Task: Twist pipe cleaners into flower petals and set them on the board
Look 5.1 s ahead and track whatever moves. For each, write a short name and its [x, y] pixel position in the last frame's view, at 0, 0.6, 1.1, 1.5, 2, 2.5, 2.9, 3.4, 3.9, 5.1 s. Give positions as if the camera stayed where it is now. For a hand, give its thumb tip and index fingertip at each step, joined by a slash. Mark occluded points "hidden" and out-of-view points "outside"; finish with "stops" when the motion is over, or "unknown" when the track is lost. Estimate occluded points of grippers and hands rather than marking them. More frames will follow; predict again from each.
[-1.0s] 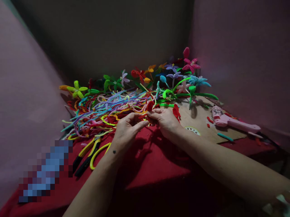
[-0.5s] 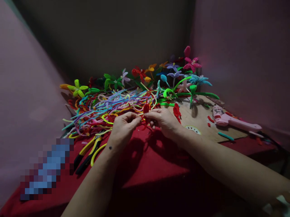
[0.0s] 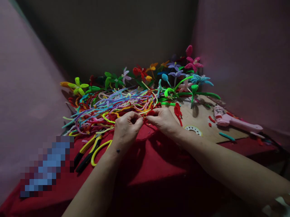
left hand: [143, 119]/[142, 121] [142, 116]/[143, 119] [145, 119]/[143, 124] [146, 118]/[144, 123] [141, 116]/[144, 120] [144, 121]/[141, 126] [143, 117]/[143, 124] [142, 123]/[143, 126] [143, 121]/[142, 123] [143, 115]/[143, 114]
right hand: [148, 118]/[146, 121] [144, 115]/[142, 115] [145, 116]/[142, 119] [146, 115]/[144, 117] [143, 115]/[145, 118] [144, 117]/[143, 119] [146, 115]/[145, 116] [142, 118]/[143, 120] [145, 115]/[146, 119] [141, 120]/[146, 125]

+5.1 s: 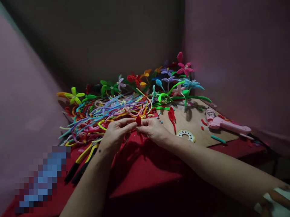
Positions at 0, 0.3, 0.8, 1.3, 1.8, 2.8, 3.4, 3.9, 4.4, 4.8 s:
red pipe cleaner petal: [139, 123] [135, 119] [157, 98] [167, 119] stops
red pipe cleaner petal: hidden hidden hidden hidden hidden hidden hidden [174, 93] [173, 101] [175, 110]
light blue pipe cleaner flower: [192, 84] [192, 84] [192, 84] [192, 84] [192, 84] [192, 84] [196, 88] stops
left hand: [136, 123]/[136, 122] [139, 120]/[138, 119] [165, 98]/[162, 102] [157, 94]/[155, 94] [145, 117]/[145, 116] [141, 125]/[142, 129] [141, 126]/[142, 129] [141, 125]/[142, 129] [139, 119]/[141, 120] [139, 121]/[141, 122]
right hand: [134, 128]/[139, 132] [137, 130]/[140, 132] [130, 140]/[132, 146] [127, 152]/[129, 154] [127, 150]/[130, 153] [171, 106]/[173, 109] [175, 100]/[175, 101] [175, 98]/[174, 97] [172, 107]/[164, 103] [175, 112]/[172, 112]

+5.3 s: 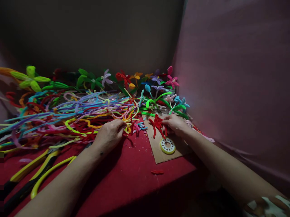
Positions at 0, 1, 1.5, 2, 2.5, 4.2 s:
right hand: [161, 123]/[162, 125] [167, 119]/[163, 120] [156, 109]/[157, 108] [152, 105]/[153, 103] [154, 104]/[155, 105] unknown

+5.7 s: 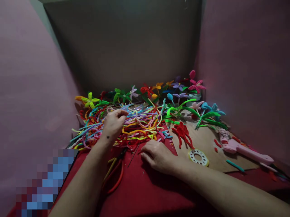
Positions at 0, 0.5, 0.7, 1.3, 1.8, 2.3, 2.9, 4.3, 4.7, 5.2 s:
right hand: [143, 155]/[143, 156] [144, 158]/[144, 160] [145, 156]/[142, 158] [146, 154]/[145, 160] [149, 158]/[145, 163] [149, 159]/[145, 164] [149, 158]/[144, 164] [150, 156]/[145, 161] [149, 154]/[145, 160] [147, 151]/[140, 150]

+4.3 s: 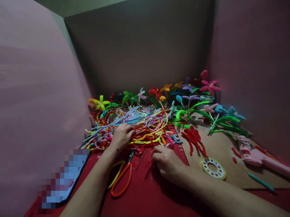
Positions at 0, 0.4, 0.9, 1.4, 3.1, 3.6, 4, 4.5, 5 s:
left hand: [134, 130]/[135, 132] [132, 134]/[137, 134] [133, 129]/[132, 122] [113, 121]/[109, 118] [107, 118]/[108, 118] [118, 119]/[120, 116] [116, 118]/[117, 117] [118, 135]/[121, 131] [113, 124]/[116, 125]
right hand: [159, 161]/[154, 166] [158, 158]/[153, 165] [155, 155]/[149, 154] [155, 155]/[149, 155] [135, 140]/[132, 135] [136, 141]/[132, 137] [136, 142]/[133, 138] [138, 144]/[133, 138] [142, 147]/[138, 144]

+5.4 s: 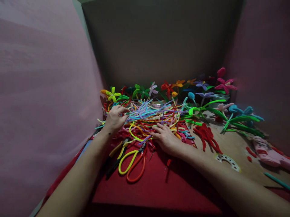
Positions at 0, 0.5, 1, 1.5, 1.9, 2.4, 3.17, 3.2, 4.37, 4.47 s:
long pink pipe cleaners: hidden hidden [146, 124] [146, 122] [183, 92] [147, 130] [160, 115] [163, 116] [186, 135] [186, 134]
left hand: [129, 117]/[131, 114] [136, 131]/[136, 131] [135, 128]/[134, 130] [135, 131]/[136, 133] [138, 133]/[137, 136] [136, 129]/[136, 134] [135, 129]/[135, 133] [135, 129]/[136, 133] [164, 159]/[164, 164] unknown
right hand: [155, 138]/[149, 133] [148, 133]/[145, 133] [148, 129]/[144, 130] [146, 119]/[146, 124] [191, 75]/[182, 78] [143, 131]/[143, 133] [150, 106]/[148, 109] [156, 100]/[153, 103] [177, 114]/[177, 115] [178, 113]/[178, 115]

